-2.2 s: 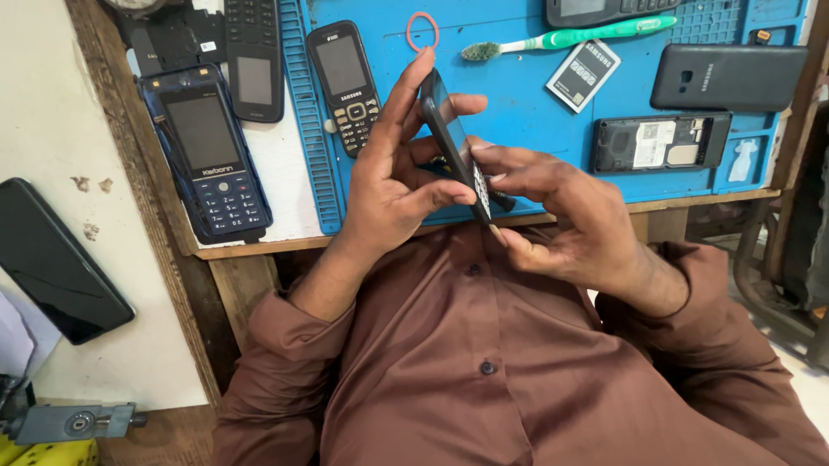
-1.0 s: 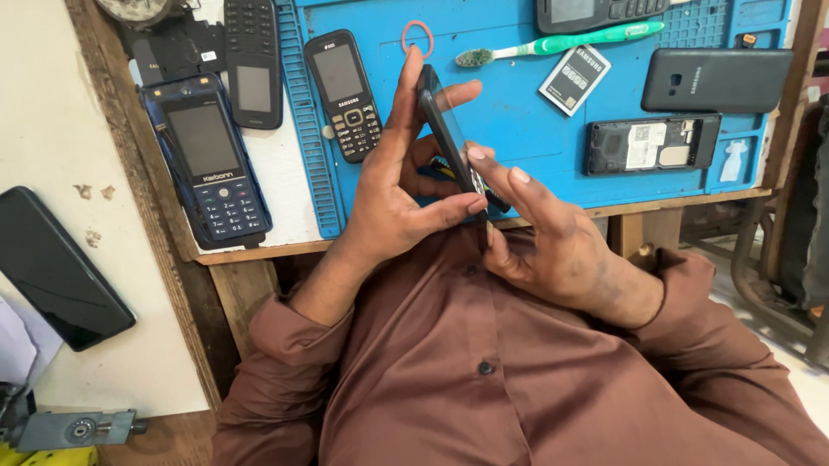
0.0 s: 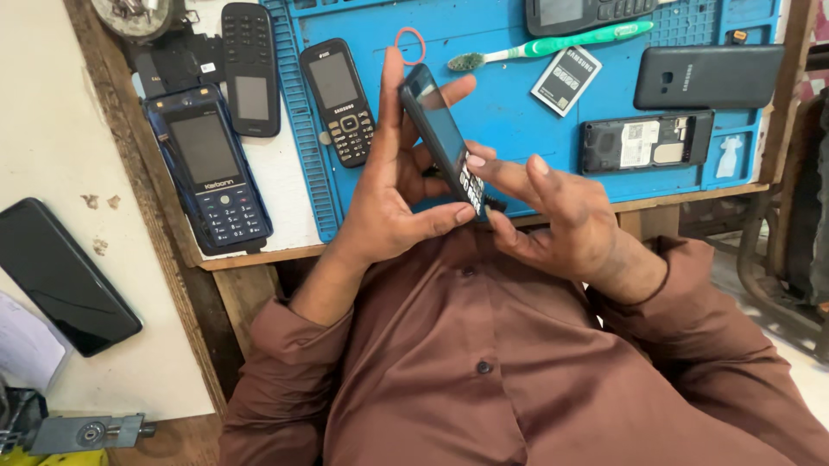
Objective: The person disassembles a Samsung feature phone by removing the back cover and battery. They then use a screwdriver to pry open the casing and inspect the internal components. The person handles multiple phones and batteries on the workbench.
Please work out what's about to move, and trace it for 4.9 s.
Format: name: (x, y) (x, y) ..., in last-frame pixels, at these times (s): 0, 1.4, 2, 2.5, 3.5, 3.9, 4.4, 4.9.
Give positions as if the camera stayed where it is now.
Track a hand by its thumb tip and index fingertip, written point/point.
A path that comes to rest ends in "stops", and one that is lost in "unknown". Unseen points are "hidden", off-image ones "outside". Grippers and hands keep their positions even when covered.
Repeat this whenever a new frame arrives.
black Samsung feature phone with white keys: (444, 142) (435, 130) (438, 128) (444, 133) (428, 129) (383, 128) (371, 122) (382, 117)
yellow and black screwdriver: (466, 188) (466, 188) (466, 188) (466, 188) (466, 188) (458, 178) (493, 152) (517, 215)
left hand: (472, 207)/(383, 65) (466, 199)/(383, 62) (475, 200)/(396, 66) (472, 200)/(397, 63) (455, 191)/(369, 63) (421, 184)/(320, 67) (412, 173)/(307, 69) (421, 170)/(318, 69)
right hand: (483, 208)/(531, 157) (476, 211)/(486, 160) (486, 200)/(487, 162) (486, 211)/(490, 162) (496, 193)/(501, 151) (467, 194)/(455, 169) (514, 165)/(491, 135) (572, 210)/(538, 215)

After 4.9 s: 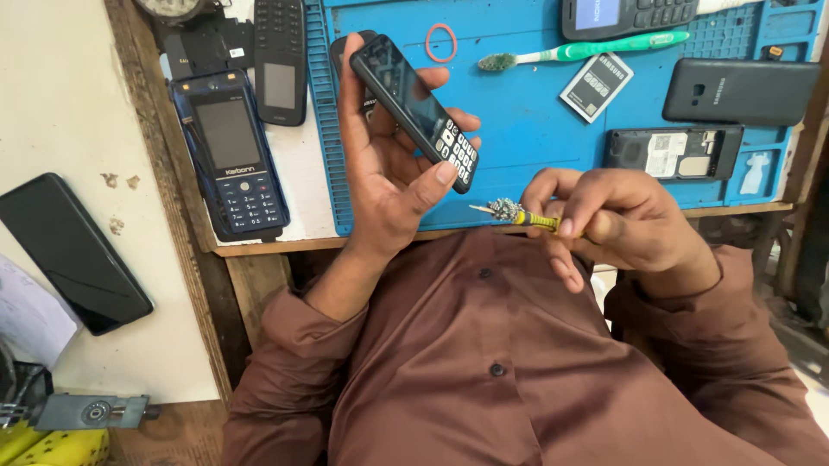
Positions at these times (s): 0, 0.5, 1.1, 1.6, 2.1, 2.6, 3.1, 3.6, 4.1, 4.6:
black Samsung feature phone with white keys: (414, 113) (416, 111) (425, 113) (433, 114) (429, 119) (431, 119) (439, 132) (432, 128) (442, 124) (455, 124)
yellow and black screwdriver: (547, 221) (599, 185) (575, 234) (577, 225) (595, 203) (598, 202) (621, 188) (537, 163) (514, 161) (512, 170)
left hand: (451, 169)/(353, 59) (448, 166)/(355, 58) (426, 149)/(364, 47) (422, 148)/(382, 52) (443, 164)/(375, 54) (447, 169)/(376, 47) (462, 187)/(384, 61) (452, 176)/(381, 60) (476, 179)/(383, 60) (486, 188)/(402, 63)
right hand: (601, 220)/(566, 223) (634, 291)/(592, 194) (548, 237)/(538, 212) (548, 228)/(537, 204) (570, 202)/(548, 189) (573, 197)/(550, 188) (610, 173)/(572, 170) (523, 180)/(509, 144) (503, 211)/(485, 139) (510, 214)/(506, 167)

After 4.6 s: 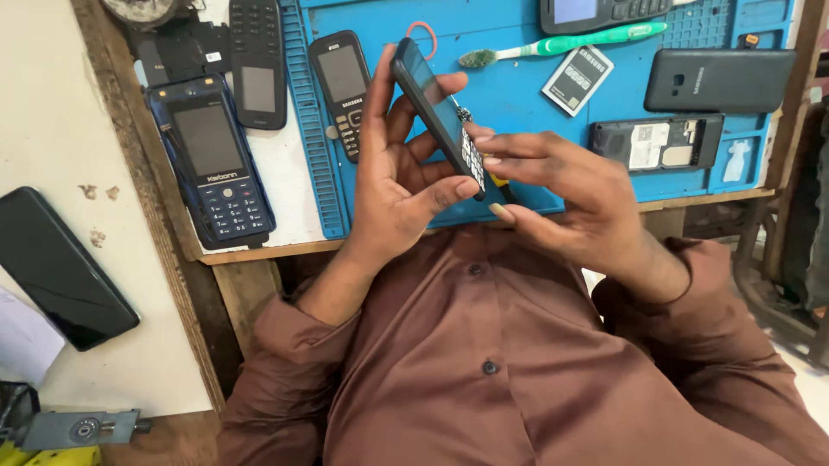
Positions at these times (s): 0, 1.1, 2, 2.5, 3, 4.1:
black Samsung feature phone with white keys: (440, 120) (467, 129) (465, 132) (462, 137) (467, 153) (476, 163)
left hand: (475, 184)/(384, 60) (487, 206)/(434, 75) (488, 205)/(436, 78) (464, 170)/(417, 82) (467, 168)/(422, 95) (475, 177)/(428, 127)
right hand: (501, 209)/(494, 162) (507, 220)/(492, 152) (501, 217)/(495, 155) (523, 208)/(543, 133) (551, 207)/(553, 146) (564, 200)/(559, 149)

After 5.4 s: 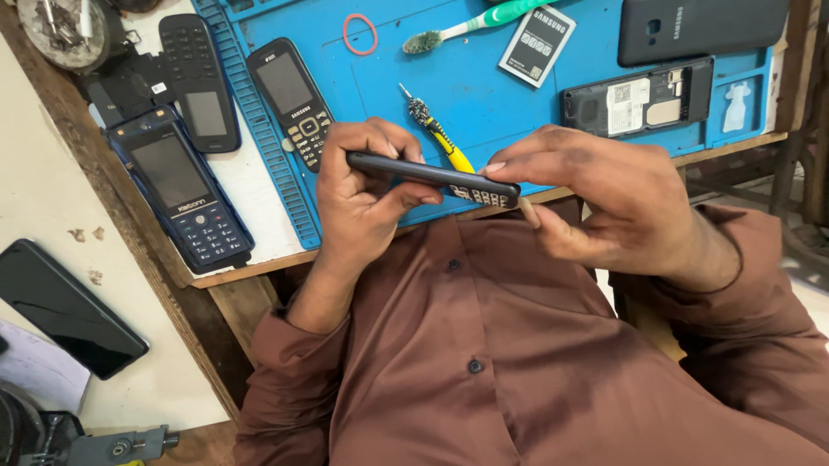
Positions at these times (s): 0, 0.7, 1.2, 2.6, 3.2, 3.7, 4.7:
black Samsung feature phone with white keys: (433, 180) (436, 181) (430, 178) (433, 180) (421, 171) (403, 160) (398, 155)
left hand: (438, 188)/(385, 150) (441, 194)/(387, 151) (435, 188)/(386, 148) (439, 189)/(396, 112) (429, 186)/(363, 96) (421, 194)/(345, 77) (433, 194)/(336, 74)
right hand: (526, 206)/(505, 170) (530, 201)/(511, 169) (533, 198)/(506, 175) (527, 207)/(508, 187) (509, 216)/(488, 192) (459, 228)/(451, 196) (465, 218)/(447, 153)

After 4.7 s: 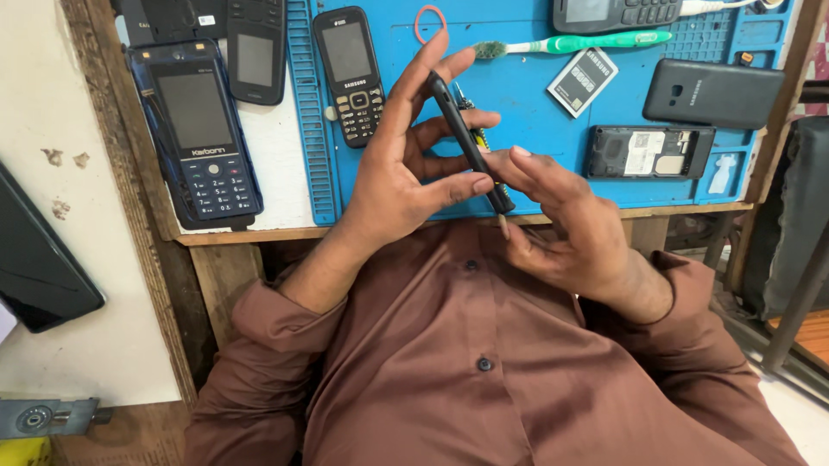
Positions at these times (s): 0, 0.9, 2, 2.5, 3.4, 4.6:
black Samsung feature phone with white keys: (466, 144) (467, 145) (458, 118) (455, 131) (469, 142) (464, 129)
left hand: (492, 188)/(433, 50) (491, 191)/(427, 44) (477, 155)/(421, 12) (457, 136)/(419, 25) (471, 188)/(450, 47) (475, 173)/(438, 30)
right hand: (502, 221)/(523, 150) (499, 221)/(502, 162) (504, 199)/(489, 169) (477, 206)/(485, 131) (477, 229)/(484, 133) (481, 216)/(500, 120)

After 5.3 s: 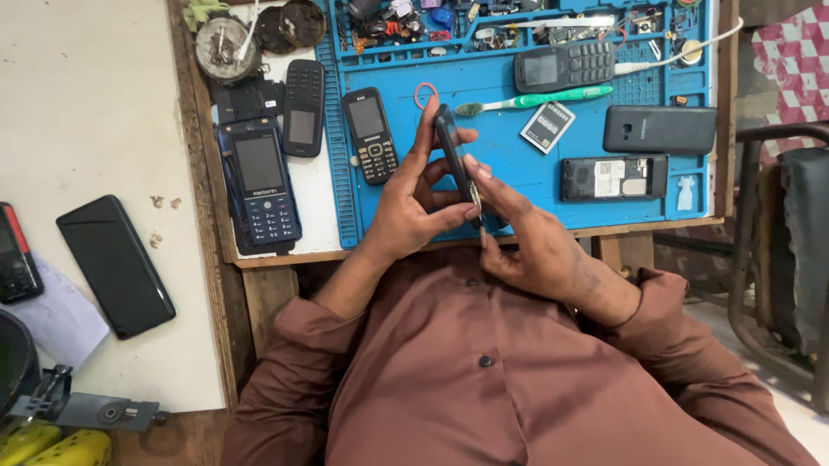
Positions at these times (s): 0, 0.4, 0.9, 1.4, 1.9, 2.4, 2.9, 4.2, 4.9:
black Samsung feature phone with white keys: (459, 167) (460, 166) (462, 165) (461, 161) (459, 165) (459, 168) (461, 175) (448, 209) (456, 204)
large black smartphone: (115, 267) (115, 267) (115, 267) (115, 267) (115, 267) (115, 267) (115, 267) (106, 289) (64, 266)
left hand: (476, 212)/(430, 100) (479, 210)/(430, 102) (482, 224)/(428, 108) (477, 224)/(427, 105) (472, 225)/(427, 107) (473, 227)/(429, 102) (484, 233)/(420, 111) (156, 273)/(51, 268) (108, 255)/outside
right hand: (483, 234)/(483, 170) (484, 229)/(482, 177) (483, 230)/(493, 166) (485, 229)/(484, 165) (482, 230)/(479, 173) (485, 223)/(480, 172) (464, 238)/(474, 193) (480, 229)/(482, 202) (486, 222)/(485, 193)

